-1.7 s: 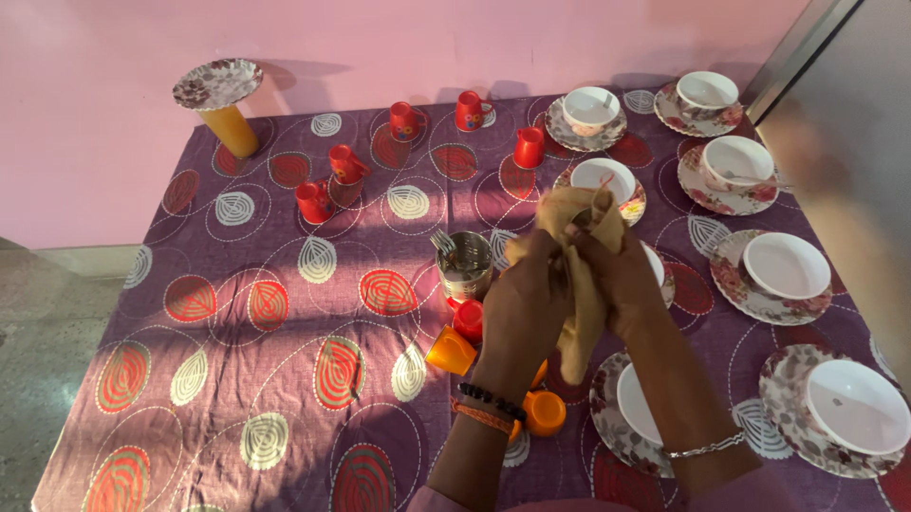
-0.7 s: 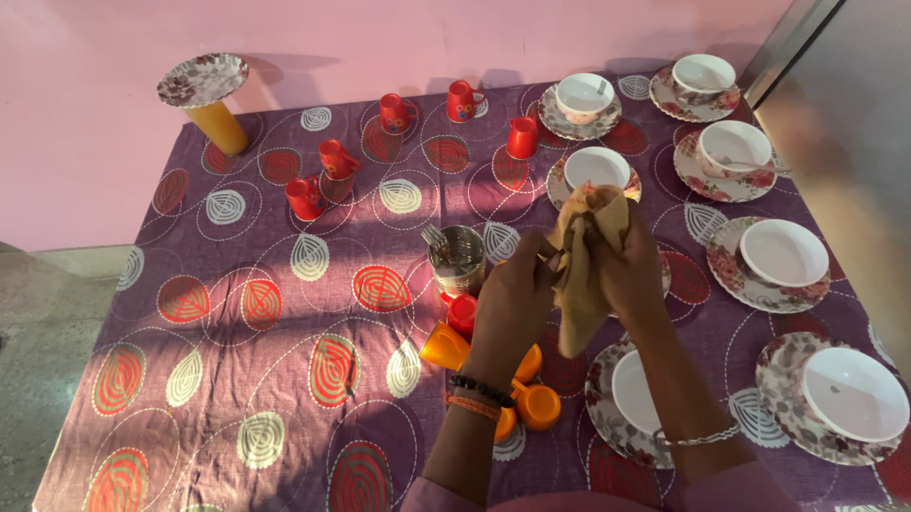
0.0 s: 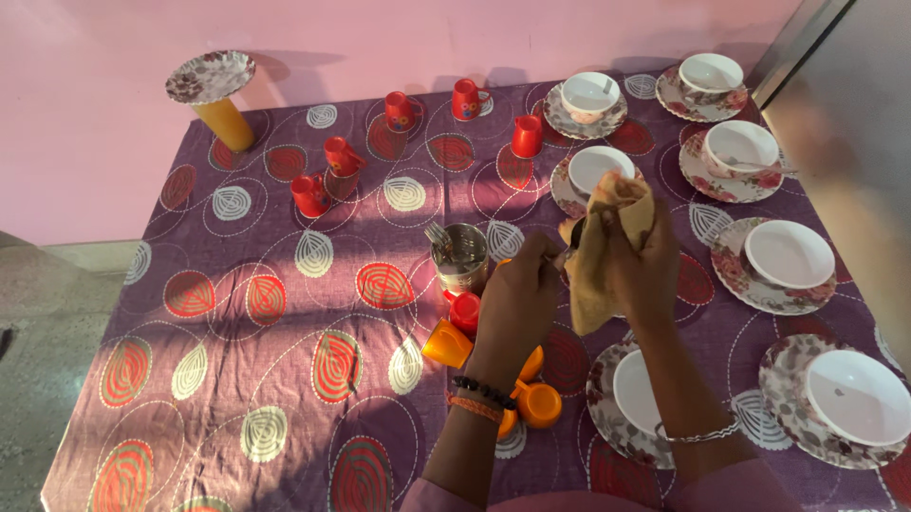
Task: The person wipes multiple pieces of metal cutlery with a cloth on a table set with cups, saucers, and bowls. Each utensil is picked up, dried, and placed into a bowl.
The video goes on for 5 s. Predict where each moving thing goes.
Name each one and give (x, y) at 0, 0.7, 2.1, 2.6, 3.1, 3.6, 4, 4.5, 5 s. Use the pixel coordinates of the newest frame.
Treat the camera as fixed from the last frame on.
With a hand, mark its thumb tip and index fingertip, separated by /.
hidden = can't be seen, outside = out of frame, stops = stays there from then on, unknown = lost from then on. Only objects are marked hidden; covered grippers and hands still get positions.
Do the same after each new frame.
tan cloth: (601, 249) (554, 295) (524, 302) (541, 311) (550, 302) (579, 273) (653, 323) (864, 315) outside
pink-handled metal spoon: (561, 256) hidden (484, 254) (492, 262) (506, 248) (533, 255) (596, 266) (776, 243) (877, 261)
left hand: (553, 258)/(553, 253) (548, 211)/(540, 198) (431, 193)/(451, 187) (429, 200)/(445, 192) (479, 213)/(487, 196) (488, 218)/(494, 200) (536, 212)/(540, 193) (725, 261)/(697, 224) (773, 275)/(749, 251)
right hand: (606, 215)/(619, 194) (547, 244)/(543, 218) (502, 281)/(499, 246) (521, 287)/(519, 255) (526, 278)/(523, 242) (575, 261)/(578, 214) (626, 296)/(622, 260) (886, 270)/(874, 252) outside

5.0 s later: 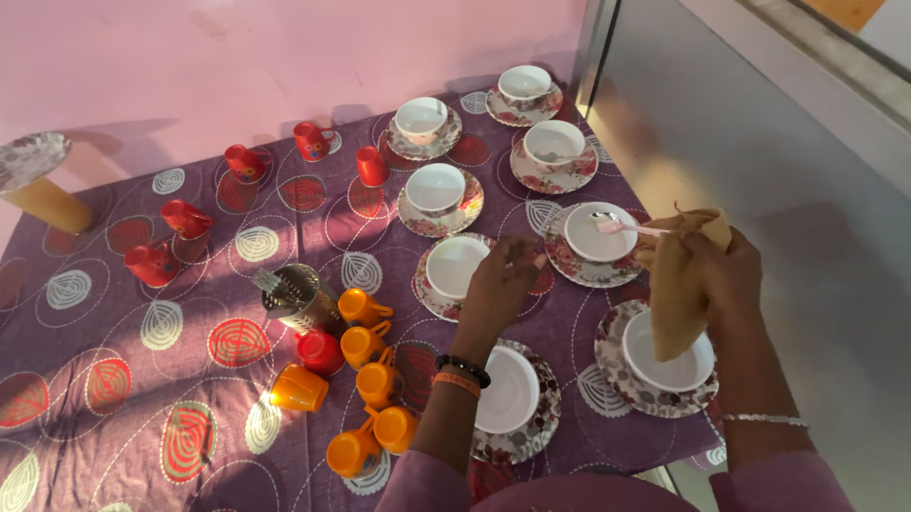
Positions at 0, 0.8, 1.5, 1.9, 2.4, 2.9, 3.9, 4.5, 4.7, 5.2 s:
tan cloth: (679, 280) (683, 284) (568, 263) (387, 296) (310, 331) (300, 329) (291, 301) (307, 335) (315, 346) (330, 353)
pink-handled metal spoon: (648, 229) (625, 242) (605, 248) (592, 252) stops
metal spoon: hidden hidden hidden hidden hidden (253, 305) (236, 248) (237, 268) (247, 271) (275, 273)
left hand: (542, 260)/(531, 242) (497, 267)/(490, 247) (399, 295)/(393, 275) (302, 314)/(298, 294) (289, 320)/(264, 310) (251, 312)/(240, 298) (178, 235)/(155, 202) (217, 240)/(262, 235) (201, 233)/(251, 227) (263, 255)/(301, 253)
right hand: (689, 236)/(692, 226) (685, 241)/(703, 226) (566, 231)/(582, 208) (376, 267)/(385, 237) (299, 309)/(298, 274) (287, 307)/(283, 273) (243, 256)/(249, 227) (272, 279)/(270, 261) (281, 290)/(277, 273) (302, 293)/(296, 285)

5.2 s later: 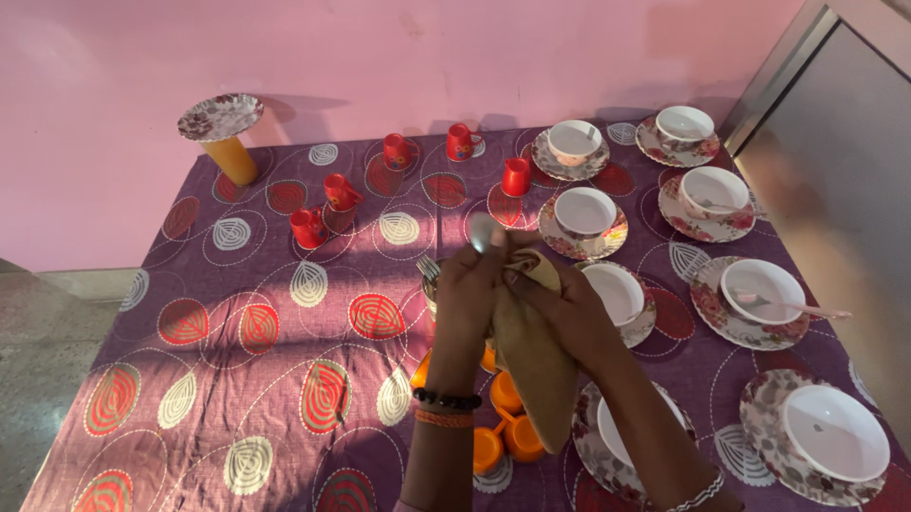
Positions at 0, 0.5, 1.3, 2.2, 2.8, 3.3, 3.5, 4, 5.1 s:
tan cloth: (534, 346) (530, 351) (525, 342) (525, 361) (525, 359) (518, 361) (520, 336) (519, 334) (516, 327)
metal spoon: (497, 257) (499, 269) (489, 262) (472, 265) (472, 264) (470, 261) (485, 247) (481, 245) (481, 239)
left hand: (498, 238)/(524, 244) (505, 238)/(528, 263) (492, 240)/(525, 249) (454, 213)/(489, 216) (457, 212)/(493, 216) (453, 209)/(487, 213) (486, 224)/(523, 235) (480, 218)/(517, 223) (483, 214)/(518, 219)
right hand: (520, 282)/(506, 273) (515, 289)/(507, 268) (508, 280)/(499, 262) (508, 306)/(494, 292) (505, 308)/(491, 292) (498, 304)/(483, 293) (503, 279)/(493, 265) stops

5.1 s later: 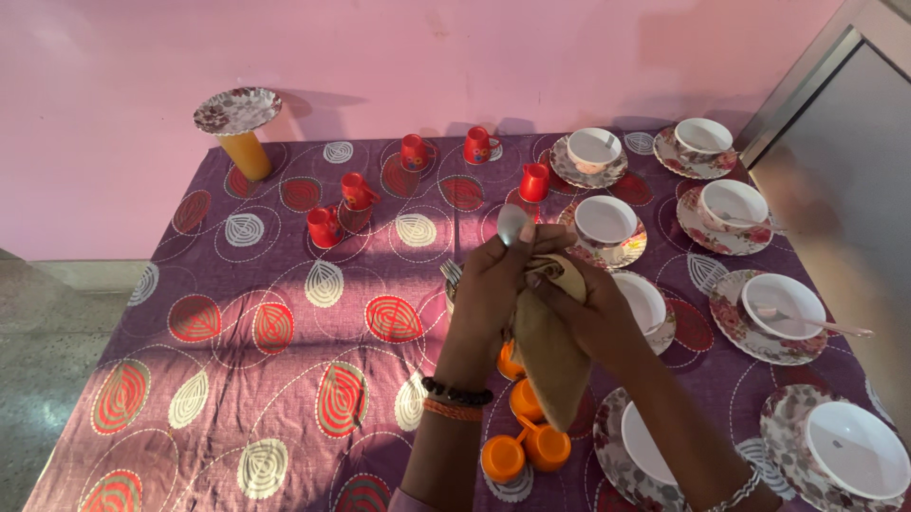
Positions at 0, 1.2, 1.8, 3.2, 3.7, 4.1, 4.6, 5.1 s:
tan cloth: (549, 341) (598, 286) (585, 272) (595, 255) (593, 272) (602, 265) (631, 283) (624, 300)
metal spoon: (520, 250) (502, 221) (556, 247) hidden hidden hidden hidden hidden
left hand: (527, 226)/(559, 232) (502, 238)/(522, 242) (551, 288)/(564, 280) (586, 278)/(574, 268) (579, 287)/(577, 268) (589, 296)/(583, 285) (594, 310)/(604, 295) (581, 311)/(595, 296)
right hand: (539, 287)/(528, 271) (624, 250)/(620, 236) (576, 213)/(574, 210) (604, 235)/(609, 208) (608, 236)/(615, 216) (619, 250)/(616, 235) (652, 247)/(661, 231) (638, 269)/(644, 249)

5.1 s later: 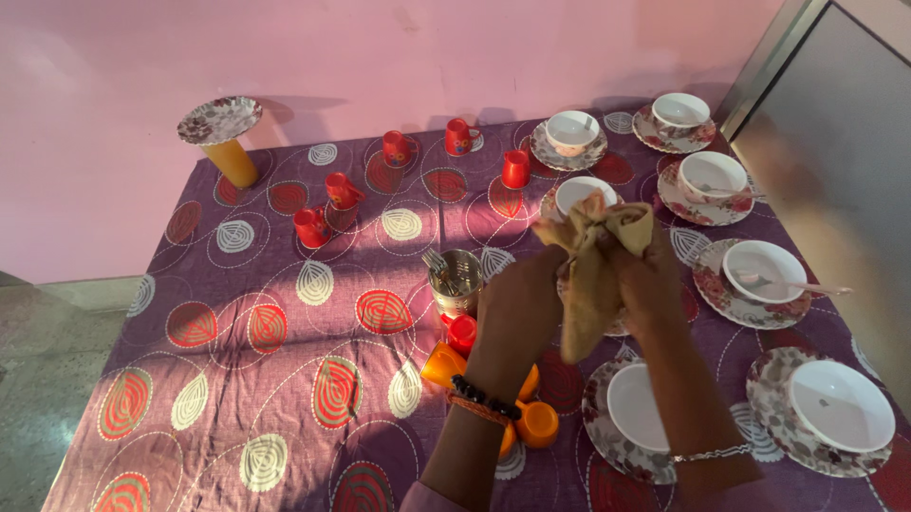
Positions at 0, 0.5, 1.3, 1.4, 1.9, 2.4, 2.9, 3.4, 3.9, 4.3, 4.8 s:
tan cloth: (592, 267) (581, 255) (586, 259) (605, 251) (582, 263) (621, 252) (616, 275) (600, 251) (612, 247) (615, 265) (592, 243)
metal spoon: hidden (584, 230) (560, 258) (563, 255) (566, 255) (568, 255) (571, 256) hidden hidden hidden hidden
left hand: (547, 280)/(561, 265) (561, 266)/(560, 256) (553, 259)/(562, 256) (557, 258)/(559, 255) (555, 249)/(554, 248) (580, 265)/(578, 262) (559, 268)/(564, 255) (575, 244)/(578, 238) (574, 256)/(579, 245) (577, 260)/(582, 248) (571, 261)/(572, 250)
right hand: (603, 236)/(607, 216) (597, 235)/(593, 220) (605, 225)/(613, 208) (617, 223)/(631, 204) (589, 226)/(594, 205) (667, 196)/(630, 194) (622, 218)/(627, 209) (615, 210)/(631, 192) (635, 197)/(627, 185) (639, 200)/(622, 199) (615, 214)/(624, 185)

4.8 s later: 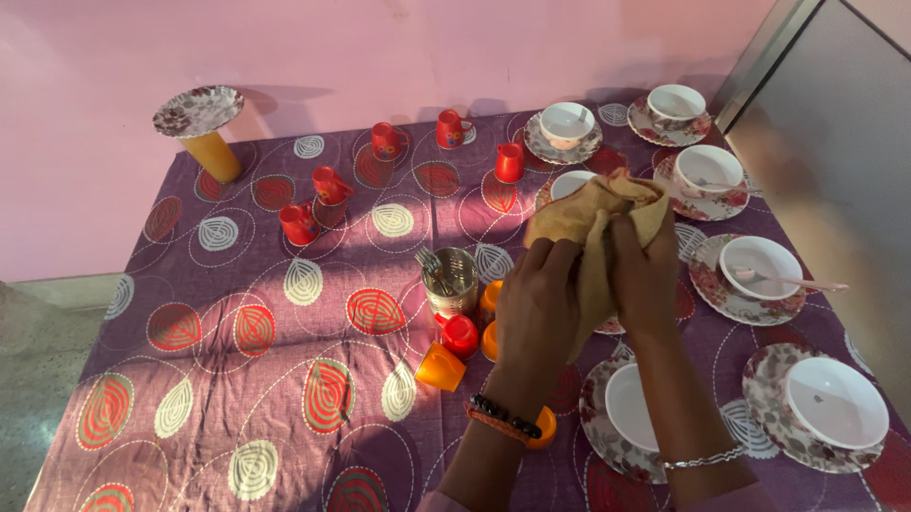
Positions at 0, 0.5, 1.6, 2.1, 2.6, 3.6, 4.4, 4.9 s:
tan cloth: (595, 245) (601, 254) (612, 275) (625, 270) (602, 272) (594, 272) (612, 262) (602, 276)
metal spoon: hidden hidden (582, 286) (599, 294) (586, 293) (560, 292) (580, 283) (567, 285)
left hand: (576, 265)/(576, 254) (569, 273)/(577, 261) (573, 293)/(572, 284) (595, 315)/(587, 300) (574, 300)/(574, 292) (554, 295)/(558, 289) (570, 292)/(567, 283) (559, 293)/(559, 287)
right hand: (619, 215)/(628, 185) (620, 218)/(637, 195) (633, 222)/(632, 209) (669, 240)/(649, 222) (620, 241)/(627, 226) (617, 234)/(601, 237) (649, 226)/(622, 225) (632, 228)/(613, 243)

